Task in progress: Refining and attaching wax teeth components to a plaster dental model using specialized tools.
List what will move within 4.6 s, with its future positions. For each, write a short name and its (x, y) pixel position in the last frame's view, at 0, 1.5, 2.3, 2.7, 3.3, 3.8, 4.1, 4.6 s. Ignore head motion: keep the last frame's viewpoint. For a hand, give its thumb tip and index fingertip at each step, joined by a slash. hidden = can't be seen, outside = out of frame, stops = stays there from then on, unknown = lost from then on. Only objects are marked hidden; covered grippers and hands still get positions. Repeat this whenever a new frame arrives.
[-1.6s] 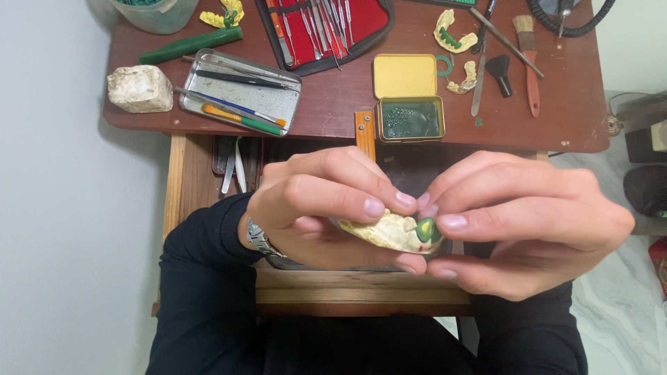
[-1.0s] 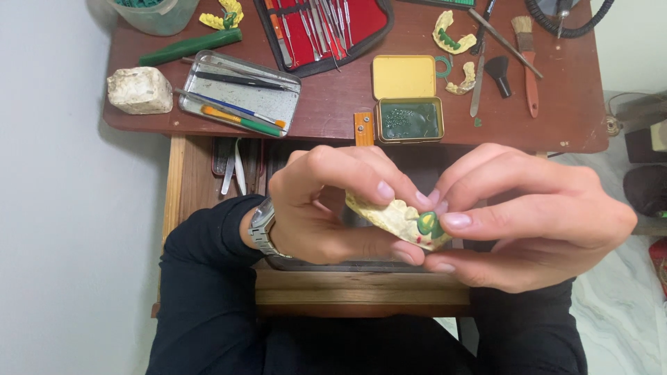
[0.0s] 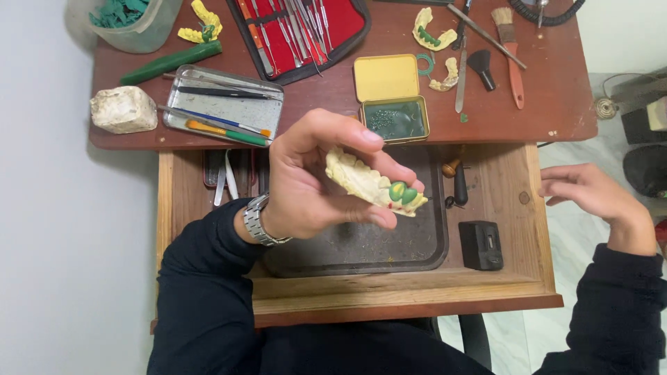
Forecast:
plaster dental model with green wax teeth: (373, 185) (359, 153) (365, 154) (369, 161) (333, 82) (352, 104) stops
blue and grey soldering iron: hidden hidden (570, 237) (543, 198) (471, 93) (459, 111) stops
left hand: (385, 230)/(367, 146) (364, 181)/(348, 97) (369, 193)/(357, 96) (367, 199)/(364, 100) (342, 106)/(312, 34) (360, 118)/(338, 71) stops
right hand: (549, 191)/(537, 179) (496, 189)/(501, 189) (566, 241)/(570, 238) (665, 177)/(650, 166) (478, 98)/(484, 85) (459, 110)/(467, 100) stops

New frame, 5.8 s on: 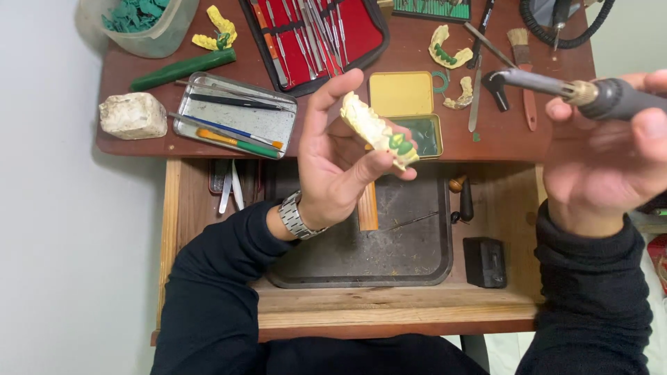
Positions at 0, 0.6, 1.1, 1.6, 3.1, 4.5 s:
plaster dental model with green wax teeth: (377, 131) (376, 179) (350, 190) (346, 201) stops
blue and grey soldering iron: (615, 100) (595, 207) (577, 217) (573, 226) stops
left hand: (390, 159)/(356, 76) (387, 222)/(356, 116) (380, 231)/(319, 136) (378, 231)/(319, 156) (384, 237)/(324, 156) (384, 238)/(324, 158)
right hand: (629, 119)/(641, 86) (634, 210)/(606, 193) (622, 232)/(602, 209) (617, 262)/(596, 231) (611, 264)/(596, 225) (617, 264)/(596, 225)

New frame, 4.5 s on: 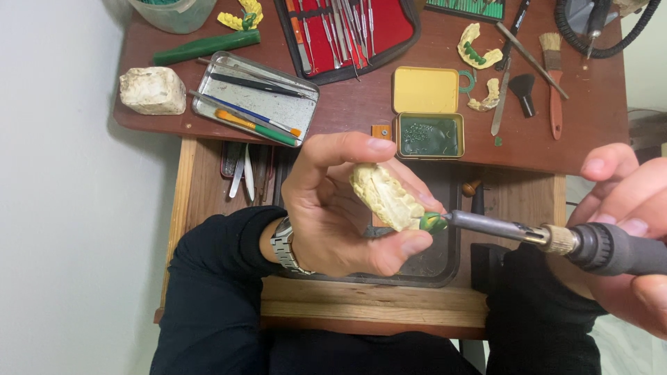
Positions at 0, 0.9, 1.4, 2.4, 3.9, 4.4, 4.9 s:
plaster dental model with green wax teeth: (395, 200) (395, 201) (396, 202) (395, 217) stops
blue and grey soldering iron: (607, 248) (609, 249) (609, 249) (611, 262) stops
left hand: (422, 239)/(379, 150) (422, 243)/(380, 151) (423, 244)/(381, 153) (426, 258)/(374, 176) stops
right hand: (651, 287)/(631, 246) (661, 299)/(634, 258) (654, 287)/(629, 263) (665, 301)/(644, 263) (657, 267)/(636, 256) (654, 273)/(640, 258) outside/(636, 263)

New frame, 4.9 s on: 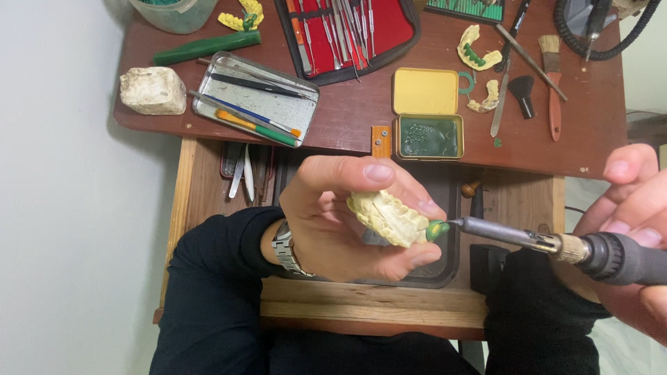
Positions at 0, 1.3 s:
plaster dental model with green wax teeth: (395, 218) (403, 237)
blue and grey soldering iron: (615, 257) (648, 253)
left hand: (427, 261)/(373, 175) (425, 261)/(387, 213)
right hand: outside/(637, 262) (661, 244)/(631, 226)

